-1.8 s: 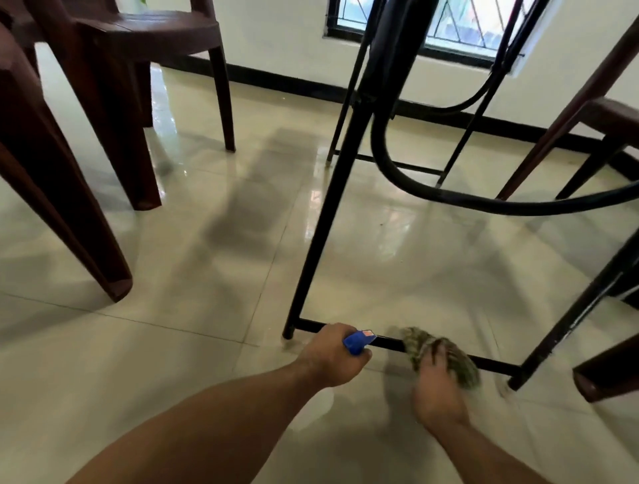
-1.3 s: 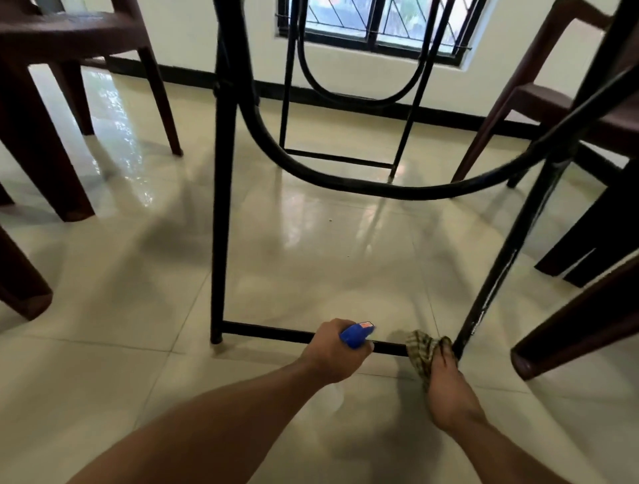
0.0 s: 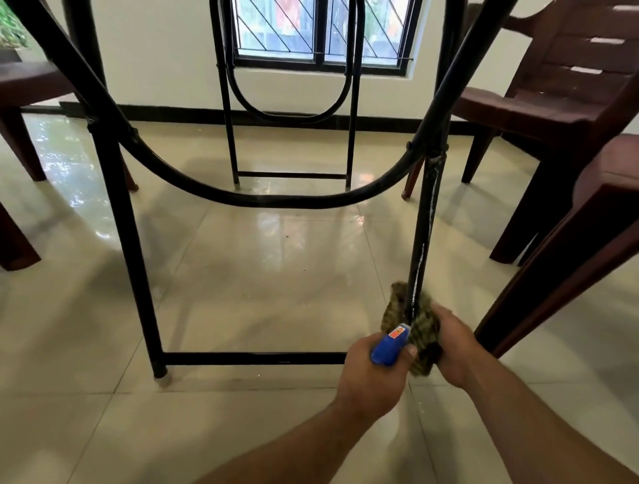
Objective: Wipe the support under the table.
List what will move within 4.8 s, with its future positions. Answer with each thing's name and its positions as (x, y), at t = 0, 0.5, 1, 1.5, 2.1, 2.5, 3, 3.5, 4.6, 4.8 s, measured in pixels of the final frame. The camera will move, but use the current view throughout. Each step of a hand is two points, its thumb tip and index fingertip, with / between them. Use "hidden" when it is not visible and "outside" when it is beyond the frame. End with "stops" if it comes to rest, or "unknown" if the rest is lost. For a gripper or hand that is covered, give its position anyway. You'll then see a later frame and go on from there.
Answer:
spray bottle with blue nozzle: (388, 351) (386, 273) (393, 244) (350, 259) (340, 254) (329, 253) (341, 261) (347, 276) (361, 352) (349, 346)
green checked cloth: (412, 321) (436, 254) (450, 178) (426, 96) (417, 170) (431, 131) (421, 213) (409, 289) (399, 356) (394, 357)
left hand: (414, 347)/(405, 360) (415, 263)/(409, 280) (427, 227)/(417, 232) (385, 240)/(380, 238) (378, 235)/(371, 230) (364, 235)/(358, 229) (377, 245)/(371, 241) (378, 265)/(372, 274) (386, 352)/(375, 341) (377, 345)/(365, 336)
right hand: (431, 298)/(406, 311) (446, 224)/(422, 230) (449, 180)/(444, 179) (417, 121)/(430, 99) (421, 174)/(430, 161) (401, 145)/(406, 129) (400, 239)/(408, 208) (402, 307)/(398, 284) (393, 369)/(394, 351) (390, 381)/(402, 356)

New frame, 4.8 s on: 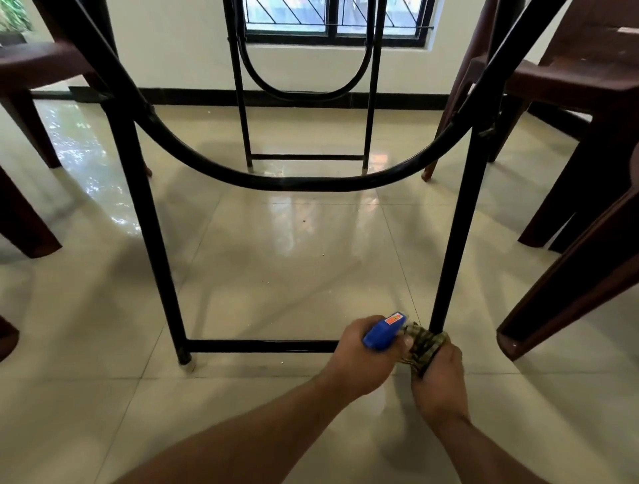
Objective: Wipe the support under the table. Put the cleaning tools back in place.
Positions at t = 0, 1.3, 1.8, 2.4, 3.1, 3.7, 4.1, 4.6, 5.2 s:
spray bottle with blue nozzle: (381, 336) (332, 338) (211, 383) hidden hidden hidden hidden hidden hidden
green checked cloth: (422, 345) (357, 396) (292, 396) hidden hidden hidden hidden hidden hidden
left hand: (412, 336)/(400, 327) (361, 341)/(339, 353) (251, 394)/(223, 399) unknown
right hand: (418, 370)/(430, 344) (376, 410)/(366, 365) (313, 415)/(321, 372) unknown

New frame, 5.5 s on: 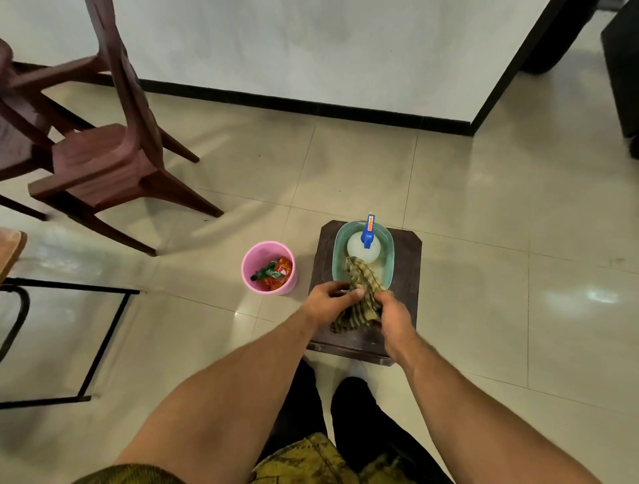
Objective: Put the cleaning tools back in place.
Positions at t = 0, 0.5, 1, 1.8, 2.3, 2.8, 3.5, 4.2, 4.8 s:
green checked cloth: (358, 297) (364, 290) (351, 295) (354, 315) (311, 273) (315, 229) (332, 251) (335, 294) (334, 295)
left hand: (361, 293)/(353, 287) (317, 287)/(326, 287) (304, 271)/(304, 280) (357, 292)/(353, 282) (341, 212)/(338, 220) (342, 172)/(339, 184) (287, 181)/(283, 198) (342, 256)/(338, 262) (327, 268)/(334, 272)
right hand: (374, 293)/(363, 297) (407, 283)/(397, 284) (398, 292)/(384, 287) (360, 277)/(368, 275) (350, 302)/(347, 291) (313, 279)/(325, 271) (404, 273)/(400, 274) (349, 262)/(348, 260) (348, 280)/(346, 261)

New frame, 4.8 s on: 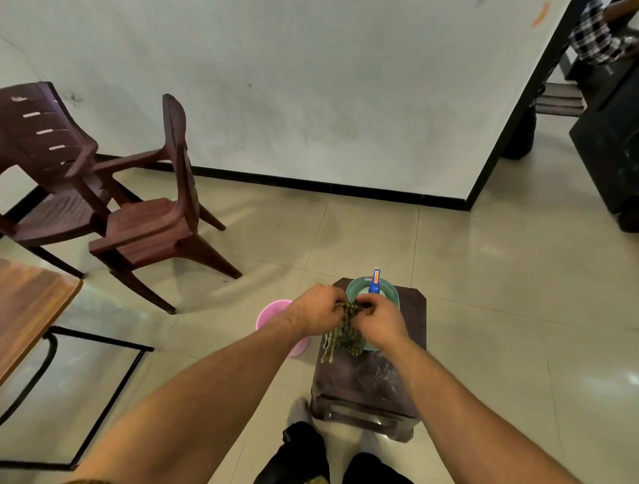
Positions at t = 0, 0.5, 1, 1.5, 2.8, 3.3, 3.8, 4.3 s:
green checked cloth: (344, 331) (353, 334) (344, 318) (354, 311) (362, 347) (360, 341) (354, 340) (366, 352)
left hand: (338, 306)/(344, 311) (338, 301)/(344, 307) (331, 294)/(337, 299) (319, 292)/(321, 297) (332, 345)/(332, 328) (326, 338)/(338, 325) (324, 311)/(327, 318) (337, 354)/(324, 353)
right hand: (357, 317)/(355, 302) (388, 339)/(388, 342) (368, 321)/(366, 308) (388, 299)/(389, 302) (394, 339)/(393, 330) (382, 353)/(379, 332) (370, 323)/(370, 322) (376, 348)/(373, 331)

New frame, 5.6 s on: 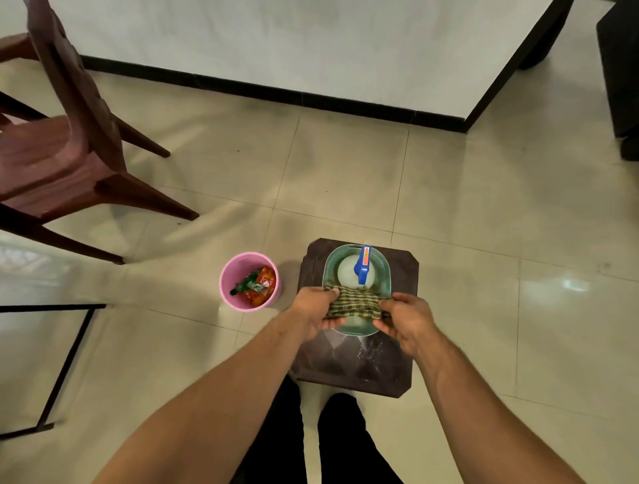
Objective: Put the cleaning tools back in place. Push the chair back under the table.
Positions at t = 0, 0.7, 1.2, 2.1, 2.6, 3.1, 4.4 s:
green checked cloth: (356, 303) (356, 314) (355, 327) (345, 341) stops
left hand: (338, 293)/(339, 300) (339, 314)/(332, 319) (334, 342)/(327, 331) outside/(85, 449) outside outside unknown
right hand: (380, 303)/(388, 296) (373, 318)/(384, 308) (379, 344)/(384, 337) outside/(157, 429) outside outside unknown

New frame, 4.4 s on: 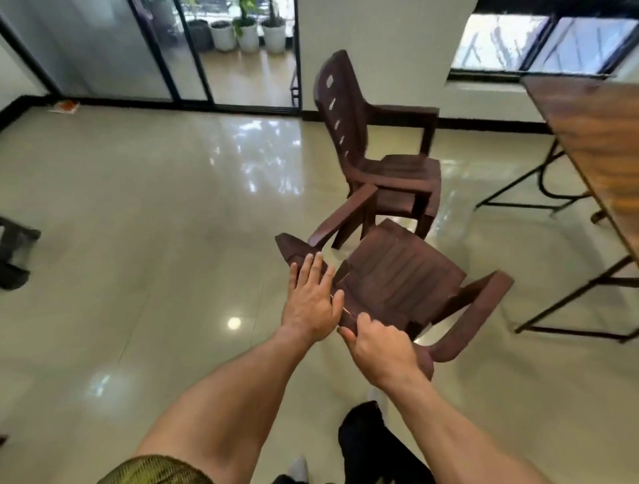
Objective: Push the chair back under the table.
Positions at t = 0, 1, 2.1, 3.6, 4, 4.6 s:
maroon plastic armchair: (387, 287) (475, 280) (496, 279) stops
maroon plastic armchair: (384, 165) (384, 165) (384, 165) (384, 165) (382, 164) (404, 154)
left hand: (342, 287)/(332, 260) (455, 224)/(473, 199) (454, 213)/(472, 205) (402, 125)/(424, 117) (341, 87)/(353, 88) (366, 77)/(377, 81)
right hand: (339, 326)/(358, 327) (447, 227)/(508, 238) (449, 204)/(492, 228) (391, 114)/(416, 124) (324, 70)/(327, 95) (350, 68)/(361, 91)

